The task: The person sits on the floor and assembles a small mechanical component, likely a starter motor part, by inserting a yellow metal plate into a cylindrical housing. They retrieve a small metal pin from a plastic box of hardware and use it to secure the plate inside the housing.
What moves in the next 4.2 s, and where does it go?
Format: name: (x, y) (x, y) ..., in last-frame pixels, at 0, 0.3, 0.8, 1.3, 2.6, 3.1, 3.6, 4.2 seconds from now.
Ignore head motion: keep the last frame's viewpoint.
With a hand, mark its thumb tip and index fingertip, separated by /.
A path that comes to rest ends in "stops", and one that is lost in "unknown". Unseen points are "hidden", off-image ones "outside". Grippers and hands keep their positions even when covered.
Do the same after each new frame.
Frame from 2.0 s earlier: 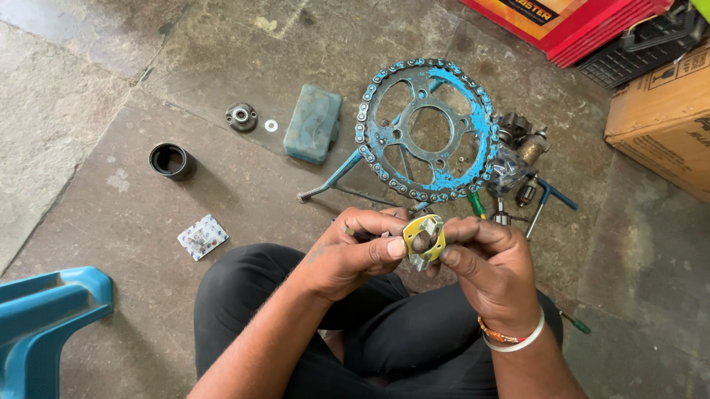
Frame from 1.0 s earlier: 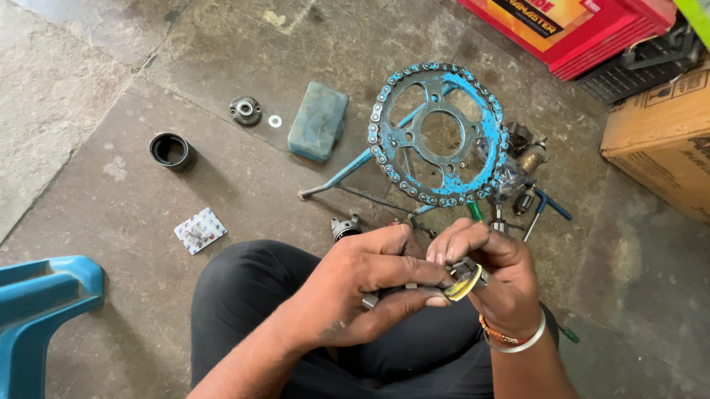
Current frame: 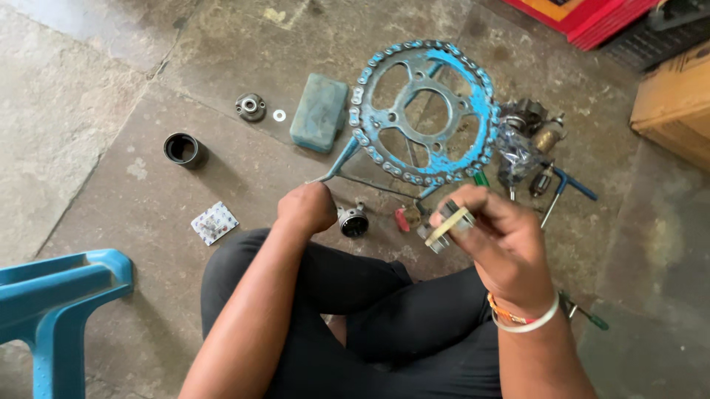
yellow brush holder plate: (448, 227) (436, 202) (400, 223) (405, 233) (360, 234) stops
round black motor end housing: (353, 222) (353, 222) (349, 216) (344, 210) (334, 191) (353, 211) (367, 212) (387, 218)
worn dark olive brush holder plate: hidden hidden hidden hidden (372, 226) (379, 215) (372, 221) (385, 217)
left hand: (324, 207)/(321, 205) (324, 197)/(320, 197) (368, 222)/(372, 211) (347, 234)/(337, 195) (337, 220)/(322, 170) (346, 242)/(353, 186) (355, 241)/(371, 184) (384, 248)/(384, 186)
right hand: (460, 226)/(448, 213) (464, 211)/(452, 203) (426, 229)/(421, 222) (421, 233)/(420, 229) (362, 230)/(370, 224) (394, 232)/(389, 214) (380, 250)/(373, 231) (394, 241)/(401, 224)

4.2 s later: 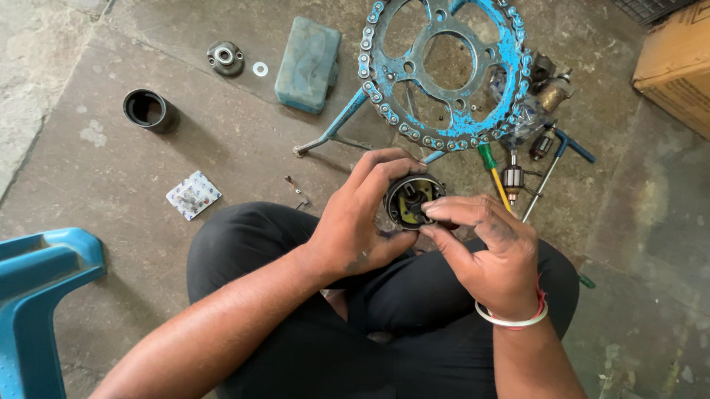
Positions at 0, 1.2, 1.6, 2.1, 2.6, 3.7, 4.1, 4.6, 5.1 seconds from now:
yellow brush holder plate: (361, 212) (361, 212) (361, 212) (361, 212) (361, 212) (365, 202) (364, 187) (360, 181) (369, 183)
round black motor end housing: (413, 202) (398, 203) (399, 201) (371, 177) (312, 157) (270, 162) (300, 148) (281, 120) (343, 129)
worn dark olive brush holder plate: (415, 202) (408, 204) (416, 201) (423, 199) (357, 190) hidden hidden (334, 186) hidden
left hand: (412, 236)/(414, 165) (391, 239)/(424, 171) (388, 238)/(422, 160) (373, 214)/(395, 137) (346, 183)/(346, 109) (332, 185)/(335, 106) (340, 186)/(342, 108) (318, 165)/(308, 91) (337, 191)/(350, 114)
right hand: (424, 228)/(438, 210) (420, 230)/(433, 218) (426, 228)/(443, 219) (428, 225)/(447, 214) (353, 194)/(358, 186) (373, 213)/(371, 199) (373, 203)/(374, 187) (377, 209)/(375, 189) (384, 213)/(383, 188)

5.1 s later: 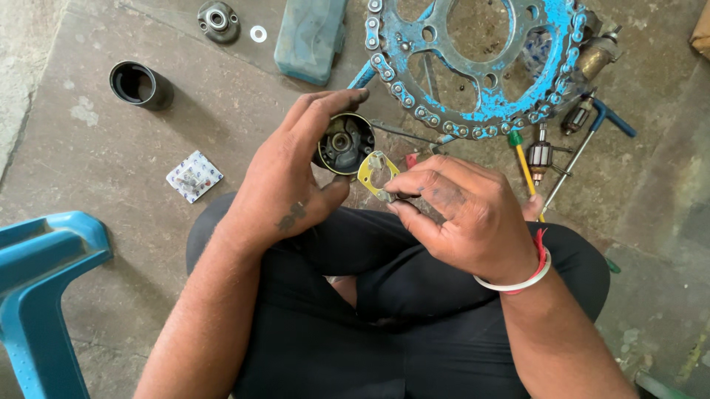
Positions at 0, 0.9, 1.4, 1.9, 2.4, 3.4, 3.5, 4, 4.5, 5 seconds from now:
yellow brush holder plate: (378, 175) (369, 170) (367, 168) (359, 186) (377, 178) (394, 151) (392, 155) (376, 168) (372, 169) (367, 175)
round black motor end housing: (345, 143) (354, 156) (353, 162) (359, 167) (367, 178) (364, 168) stops
left hand: (341, 181)/(358, 91) (354, 196)/(376, 110) (356, 195)/(378, 132) (348, 204)/(381, 140) (349, 213)/(389, 120) (361, 205)/(388, 105) (358, 206)/(387, 108) (364, 203)/(384, 111) stops
right hand: (396, 207)/(395, 182) (393, 203)/(392, 179) (388, 200)/(388, 174) (390, 190)/(387, 174) (410, 173)/(406, 166) (419, 168)/(435, 151) (415, 173)/(431, 154) (400, 187)/(412, 168) (396, 188)/(408, 167) (396, 191)/(404, 171)

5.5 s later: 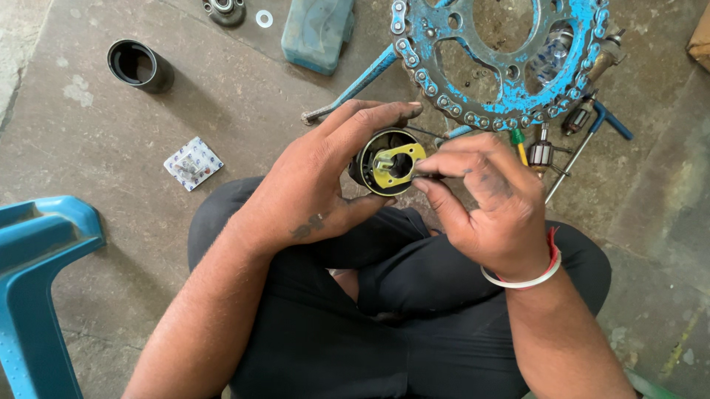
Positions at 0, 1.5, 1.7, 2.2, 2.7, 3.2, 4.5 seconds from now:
yellow brush holder plate: (398, 165) (393, 185) (392, 183) (395, 169) (393, 164) (392, 161) (403, 189)
round black motor end housing: (387, 162) (393, 181) (395, 183) (397, 171) (398, 166) (397, 164) (410, 191)
left hand: (383, 200)/(411, 103) (376, 219)/(419, 116) (376, 222)/(424, 120) (380, 209)/(418, 108) (390, 205)/(420, 106) (386, 203)/(418, 107) (387, 230)/(442, 130)
right hand: (417, 179)/(428, 164) (418, 184)/(414, 173) (414, 187)/(414, 173) (439, 172)/(443, 151) (394, 243)/(407, 177) (392, 246)/(404, 171) (404, 219)/(401, 200)

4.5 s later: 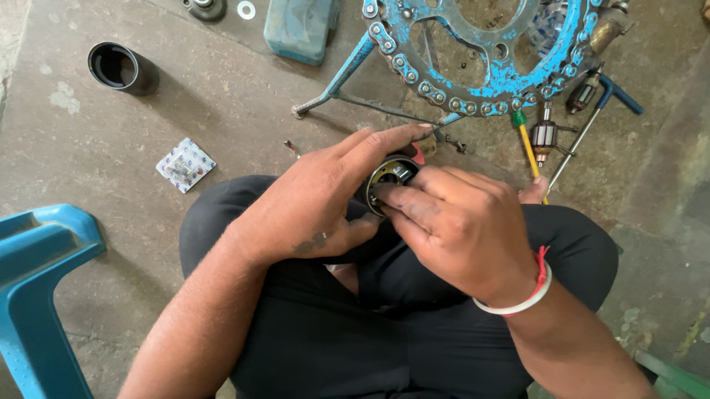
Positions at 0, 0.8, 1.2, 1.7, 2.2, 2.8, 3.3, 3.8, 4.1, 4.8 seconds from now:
yellow brush holder plate: (387, 183) (436, 188) (425, 169) (401, 166) (384, 173) (362, 143) (361, 150) (366, 142) (365, 149) (364, 152)
round black motor end housing: (393, 185) (392, 171) (387, 173) (382, 165) (314, 110) (315, 117) (316, 118) stops
left hand: (373, 226)/(421, 120) (382, 213)/(415, 100) (377, 218)/(411, 104) (379, 208)/(407, 95) (328, 147)/(314, 54) (330, 152)/(309, 62) (330, 155)/(311, 64) (331, 158)/(310, 66) stops
right hand: (390, 214)/(385, 195) (451, 191)/(463, 167) (434, 176)/(443, 141) (416, 177)/(425, 153) (395, 174)/(397, 167) (364, 148)/(373, 146) (366, 156)/(349, 140) (372, 153)/(364, 124) (368, 151)/(363, 130) (369, 158)/(352, 127)

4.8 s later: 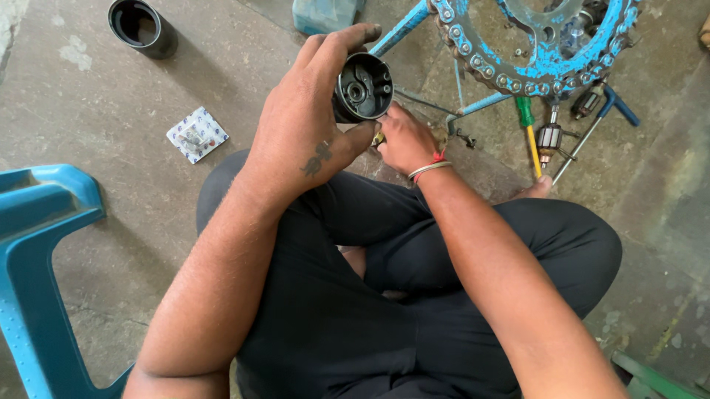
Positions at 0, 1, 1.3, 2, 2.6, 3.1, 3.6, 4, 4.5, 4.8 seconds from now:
yellow brush holder plate: (378, 137) hidden hidden hidden hidden hidden hidden hidden hidden (347, 130)
right hand: (383, 144)/(369, 112) (380, 138)/(389, 125) (374, 146)/(370, 113) (343, 167)/(333, 133) (374, 145)/(370, 110) (383, 121)/(378, 104) (379, 121)/(381, 105) (378, 120)/(376, 105) (377, 123)/(376, 106) (377, 127)/(374, 105)

